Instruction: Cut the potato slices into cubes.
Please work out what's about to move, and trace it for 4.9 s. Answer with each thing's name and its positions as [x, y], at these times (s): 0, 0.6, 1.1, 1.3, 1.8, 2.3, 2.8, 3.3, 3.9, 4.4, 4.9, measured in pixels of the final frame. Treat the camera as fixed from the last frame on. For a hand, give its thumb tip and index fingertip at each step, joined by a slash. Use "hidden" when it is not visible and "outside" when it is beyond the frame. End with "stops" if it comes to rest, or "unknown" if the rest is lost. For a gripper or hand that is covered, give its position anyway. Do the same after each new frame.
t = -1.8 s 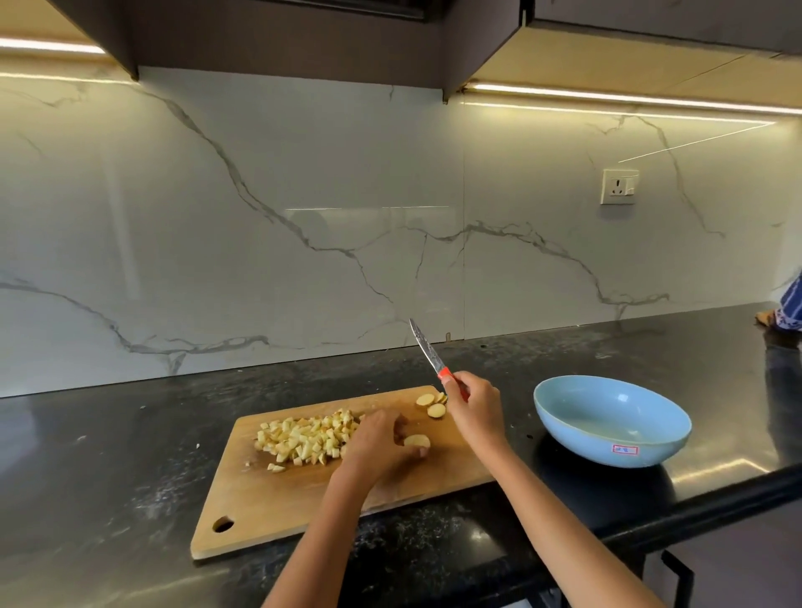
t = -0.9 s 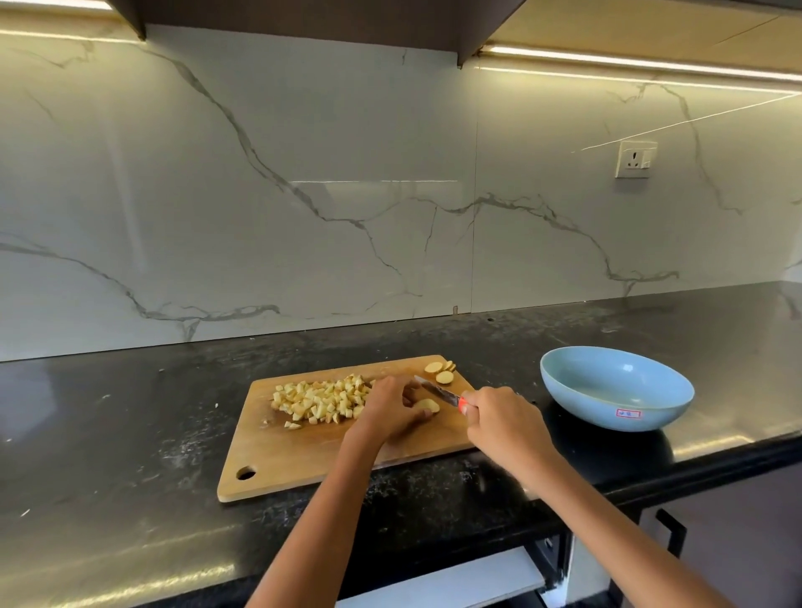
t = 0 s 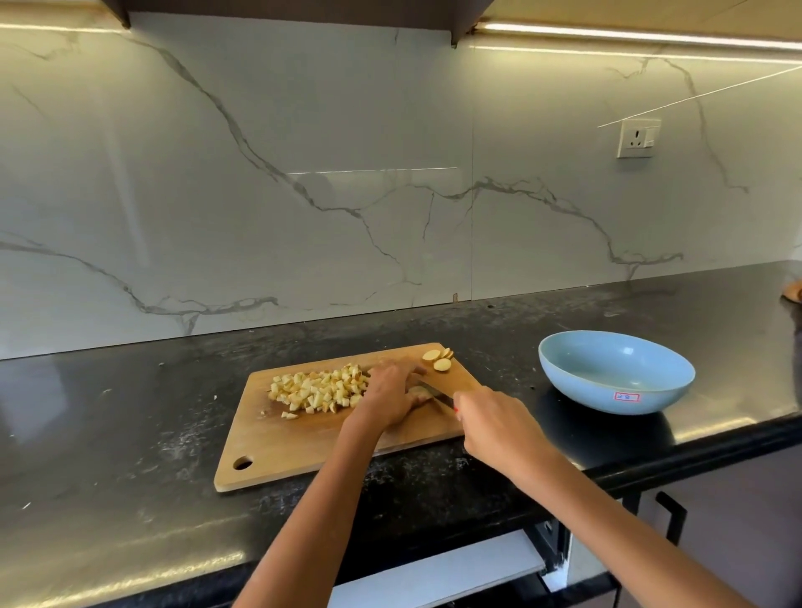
red-handled knife: [450, 402] [463, 410] [487, 392] [474, 387] [451, 397] [446, 407] [474, 412] [445, 402] [435, 402] [471, 410] [436, 403]
left hand: [425, 392]/[428, 368] [426, 391]/[439, 384] [433, 395]/[431, 375] [441, 389]/[423, 366] [423, 395]/[410, 365] [422, 396]/[421, 372] [423, 395]/[426, 383] [416, 394]/[403, 360] [416, 394]/[408, 368] [417, 395]/[418, 380] [411, 392]/[398, 365]
right hand: [460, 416]/[454, 410] [473, 425]/[469, 414] [494, 385]/[492, 384] [480, 384]/[482, 387] [456, 394]/[455, 397] [454, 417]/[451, 414] [488, 413]/[485, 417] [452, 406]/[450, 411] [444, 412]/[440, 411] [483, 412]/[487, 419] [447, 412]/[442, 411]

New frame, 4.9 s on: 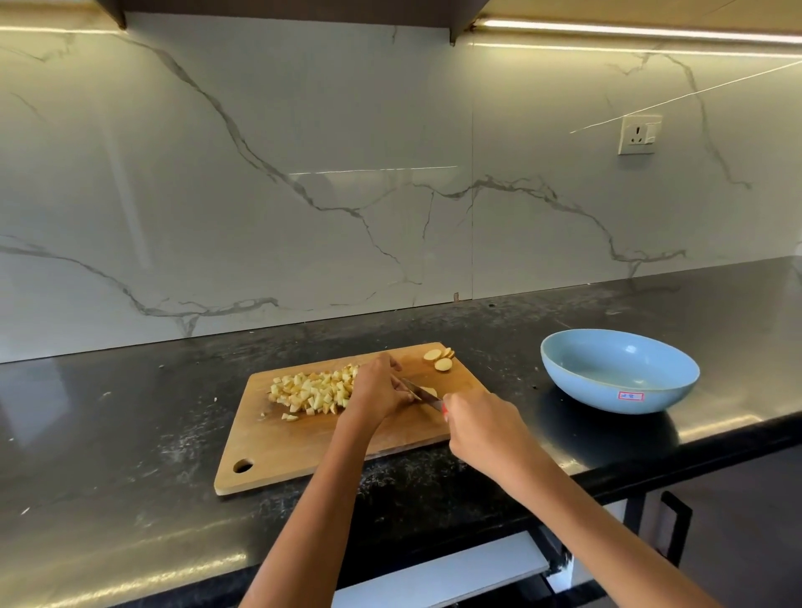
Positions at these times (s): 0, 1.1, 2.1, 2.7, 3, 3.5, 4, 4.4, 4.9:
red-handled knife: [437, 404] [475, 405] [465, 409] [460, 406] [447, 408] [440, 412] [442, 401] [430, 403] [447, 405]
left hand: [412, 393]/[399, 365] [412, 392]/[415, 381] [423, 396]/[426, 373] [427, 395]/[424, 382] [425, 393]/[424, 385] [424, 395]/[423, 386] stops
right hand: [448, 412]/[444, 412] [487, 401]/[487, 406] [470, 406]/[471, 411] [461, 407]/[459, 412] [454, 415]/[448, 414] [450, 422]/[438, 420] [452, 412]/[446, 407] [439, 416]/[431, 414] [451, 418]/[446, 409]

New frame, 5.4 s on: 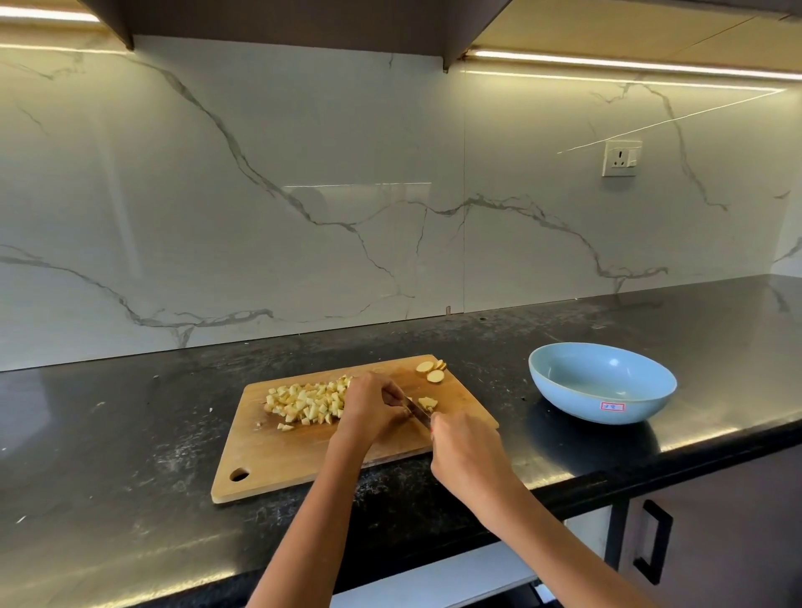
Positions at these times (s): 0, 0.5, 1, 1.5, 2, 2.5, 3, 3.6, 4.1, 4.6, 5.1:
red-handled knife: [429, 420] [430, 425] [444, 415] [456, 397] [427, 330] [450, 323] [457, 323] [460, 323] [467, 324] [452, 362] [450, 407]
potato slice: [424, 404] [424, 404] [421, 405] [421, 405] [396, 403] [372, 402] hidden hidden hidden hidden hidden
potato slice: [425, 366] [425, 366] [425, 366] [425, 366] [425, 366] [425, 366] [425, 366] [423, 366] [421, 401] stops
left hand: [406, 409]/[403, 398] [408, 409]/[404, 399] [390, 396]/[412, 361] [375, 370]/[380, 339] [433, 396]/[432, 390] [375, 367]/[373, 367] [405, 360]/[402, 347] [433, 367]/[417, 346] [441, 400]/[417, 375] [438, 406]/[418, 373] [430, 402]/[411, 371]
right hand: [434, 431]/[428, 426] [440, 437]/[433, 430] [461, 417]/[432, 393] [469, 396]/[453, 381] [431, 334]/[429, 326] [454, 326]/[452, 321] [462, 325]/[456, 326] [464, 325]/[461, 321] [470, 328]/[458, 333] [455, 364]/[448, 357] [458, 403]/[447, 406]

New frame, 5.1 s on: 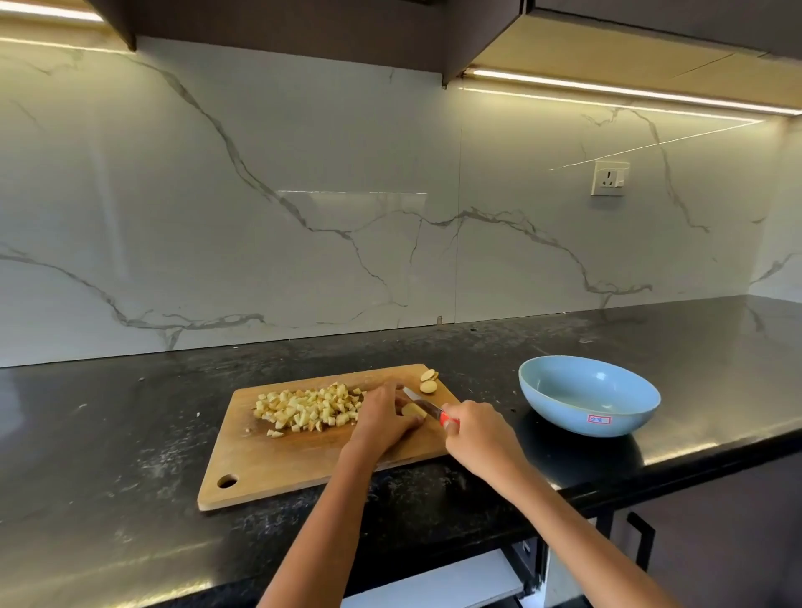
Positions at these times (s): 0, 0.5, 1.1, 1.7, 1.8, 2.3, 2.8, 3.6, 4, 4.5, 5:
red-handled knife: [441, 416] [436, 417] [453, 429] [444, 413] [442, 417] [436, 416] [429, 418] [436, 421] [420, 420] [464, 443] [428, 421]
left hand: [421, 411]/[402, 380] [422, 412]/[402, 380] [422, 412]/[426, 405] [415, 409]/[401, 374] [415, 409]/[400, 373] [415, 410]/[397, 374] [413, 411]/[409, 384] [403, 409]/[397, 378] [404, 411]/[398, 380] [409, 410]/[413, 397] [398, 406]/[392, 378]
right hand: [449, 413]/[438, 416] [443, 424]/[445, 434] [464, 442]/[471, 446] [454, 419]/[448, 423] [450, 422]/[445, 428] [444, 422]/[445, 435] [439, 430]/[436, 427] [445, 427]/[439, 426] [434, 433]/[428, 429] [478, 447]/[475, 449] [438, 430]/[434, 431]

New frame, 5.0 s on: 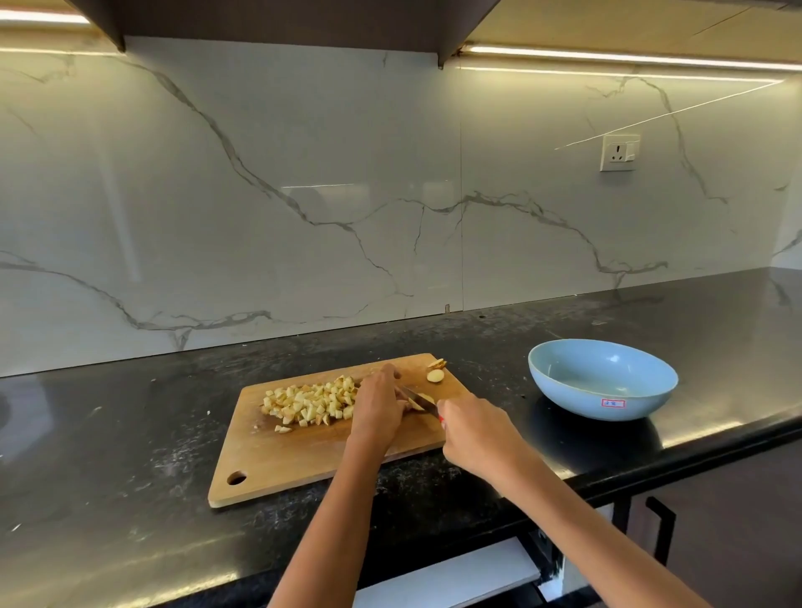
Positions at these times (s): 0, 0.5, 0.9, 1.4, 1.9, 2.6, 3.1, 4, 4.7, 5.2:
red-handled knife: [436, 411] [439, 423] [463, 410] [486, 413] [462, 423] [457, 417] [454, 425] [442, 417] [452, 415] [436, 419]
left hand: [406, 397]/[399, 370] [409, 400]/[402, 374] [404, 398]/[408, 377] [415, 400]/[434, 380] [423, 406]/[429, 383] [428, 407]/[425, 389] [427, 408]/[424, 391] [425, 407]/[413, 379] [426, 411]/[415, 382] [418, 408]/[411, 383]
right hand: [446, 420]/[442, 422] [445, 439]/[441, 431] [469, 413]/[471, 419] [496, 422]/[491, 422] [465, 436]/[465, 431] [460, 428]/[458, 423] [459, 450]/[455, 436] [447, 437]/[445, 427] [453, 438]/[450, 423] [439, 442]/[435, 427]

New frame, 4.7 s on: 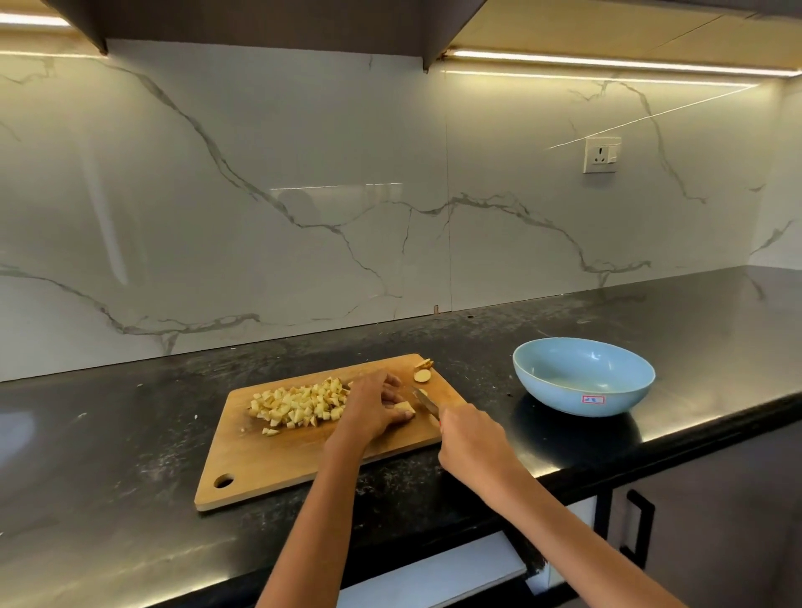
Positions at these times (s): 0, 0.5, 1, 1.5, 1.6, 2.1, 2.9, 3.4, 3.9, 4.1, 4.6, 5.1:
red-handled knife: [437, 414] [422, 418] [423, 420] [424, 420] [423, 420] [420, 421] [428, 410] [431, 408] [444, 399] [452, 385] [422, 342] [451, 314]
left hand: [413, 411]/[402, 382] [405, 408]/[398, 383] [404, 408]/[395, 387] [397, 403]/[389, 385] [396, 402]/[390, 384] [399, 405]/[393, 388] [385, 395]/[398, 356] [395, 405]/[420, 364] [373, 370]/[377, 338] [367, 368]/[365, 333] [420, 396]/[419, 396] [371, 359]/[373, 359]
right hand: [439, 436]/[436, 422] [425, 440]/[421, 426] [427, 444]/[422, 428] [428, 437]/[425, 425] [426, 438]/[422, 426] [424, 447]/[421, 424] [431, 414]/[426, 402] [436, 410]/[432, 399] [445, 395]/[445, 385] [458, 380]/[456, 387] [423, 345]/[416, 359] [452, 319]/[442, 333]

